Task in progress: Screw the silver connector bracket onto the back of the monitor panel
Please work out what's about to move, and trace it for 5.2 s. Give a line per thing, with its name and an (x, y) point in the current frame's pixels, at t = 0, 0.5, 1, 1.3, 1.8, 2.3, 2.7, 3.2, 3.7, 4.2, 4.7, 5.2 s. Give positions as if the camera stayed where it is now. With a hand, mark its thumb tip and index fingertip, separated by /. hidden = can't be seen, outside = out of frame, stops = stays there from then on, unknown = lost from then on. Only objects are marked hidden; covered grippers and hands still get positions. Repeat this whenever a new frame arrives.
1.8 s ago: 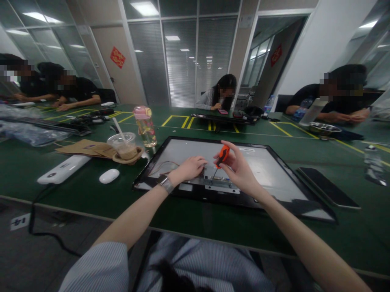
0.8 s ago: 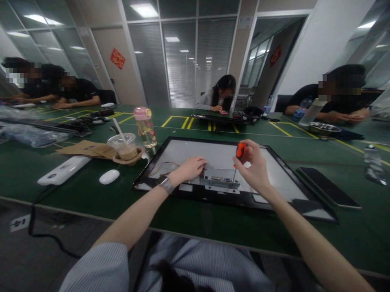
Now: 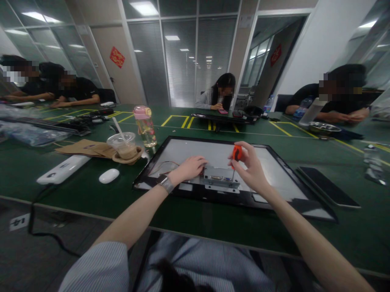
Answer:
orange and black screwdriver: (236, 158) (239, 158) (241, 159) (241, 160) (239, 160) (243, 159) (244, 159) (241, 158) (243, 158) (242, 158) (264, 155) (258, 163)
right hand: (232, 161)/(234, 146) (234, 157)/(238, 146) (241, 154)/(239, 148) (239, 153)/(238, 148) (234, 156)/(235, 147) (238, 155)/(239, 150) (244, 155)/(241, 149) (240, 157)/(240, 146) (241, 154)/(240, 145) (238, 156)/(238, 142) (257, 153)/(255, 150) (253, 162)/(252, 162)

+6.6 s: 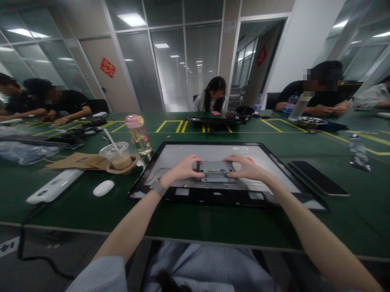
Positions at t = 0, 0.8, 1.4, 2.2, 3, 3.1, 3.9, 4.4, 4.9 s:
orange and black screwdriver: (252, 161) (252, 161) (252, 161) (252, 161) (252, 161) (252, 161) (217, 164) (200, 146) (201, 155)
silver connector bracket: (216, 171) (215, 172) (218, 180) (218, 180) (219, 180) (214, 181) stops
left hand: (204, 177)/(204, 164) (204, 176)/(204, 163) (205, 186)/(208, 169) (204, 187)/(207, 169) (204, 187)/(207, 170) (204, 187)/(207, 170) (211, 159)/(214, 155) (203, 139)/(200, 139) (208, 152)/(202, 143)
right hand: (227, 175)/(222, 163) (228, 177)/(223, 163) (234, 186)/(226, 169) (234, 186)/(227, 171) (234, 184)/(225, 166) (244, 163)/(247, 158) (214, 161)/(217, 173) (226, 157)/(224, 161) (232, 164)/(228, 160)

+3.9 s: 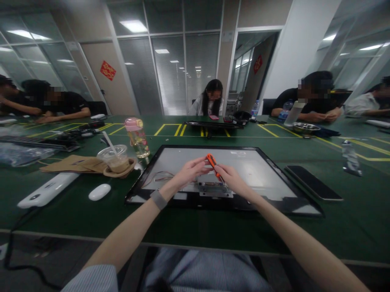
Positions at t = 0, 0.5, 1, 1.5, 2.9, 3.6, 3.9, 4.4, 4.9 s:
orange and black screwdriver: (215, 168) (198, 150) (199, 160) (200, 161) (184, 149) (177, 148) (179, 148) stops
left hand: (209, 163)/(213, 159) (201, 143)/(199, 144) (206, 156)/(201, 147) (207, 157)/(201, 148) (190, 142)/(187, 132) (181, 138)/(177, 130) (183, 139)/(180, 131) stops
right hand: (213, 165)/(215, 177) (224, 161)/(222, 165) (230, 168)/(226, 164) (231, 169)/(226, 165) (201, 180)/(198, 183) (194, 185)/(192, 189) (205, 187)/(201, 191) (204, 189)/(206, 191) (205, 189)/(208, 193)

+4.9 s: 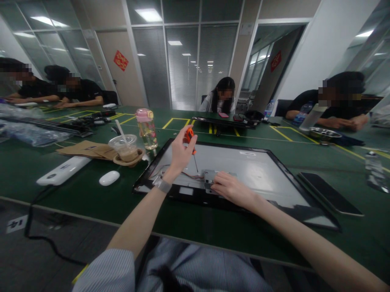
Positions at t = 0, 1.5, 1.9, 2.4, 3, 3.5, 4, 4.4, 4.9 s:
orange and black screwdriver: (192, 144) (211, 158) (212, 159) (212, 161) (212, 161) (214, 163) (212, 163) (212, 161) (212, 160)
left hand: (195, 136)/(194, 126) (217, 154)/(215, 143) (217, 155)/(216, 144) (216, 158)/(220, 152) (213, 150)/(219, 151) (218, 150)/(221, 155) (219, 151)/(220, 154) (211, 147)/(218, 146) (211, 148)/(218, 147)
right hand: (212, 187)/(214, 191) (237, 169)/(235, 163) (237, 169)/(235, 162) (237, 171)/(235, 163) (238, 170)/(236, 162) (241, 173)/(237, 165) stops

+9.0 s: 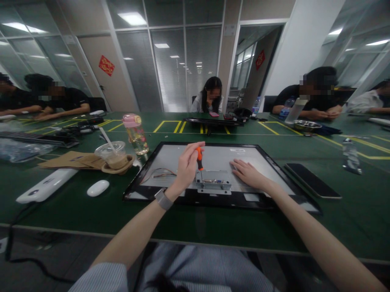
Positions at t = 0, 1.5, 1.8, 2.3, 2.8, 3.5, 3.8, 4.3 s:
left hand: (197, 149)/(206, 145) (199, 148)/(204, 146) (202, 151)/(203, 150) (205, 152)/(205, 149) (197, 149)/(203, 147) stops

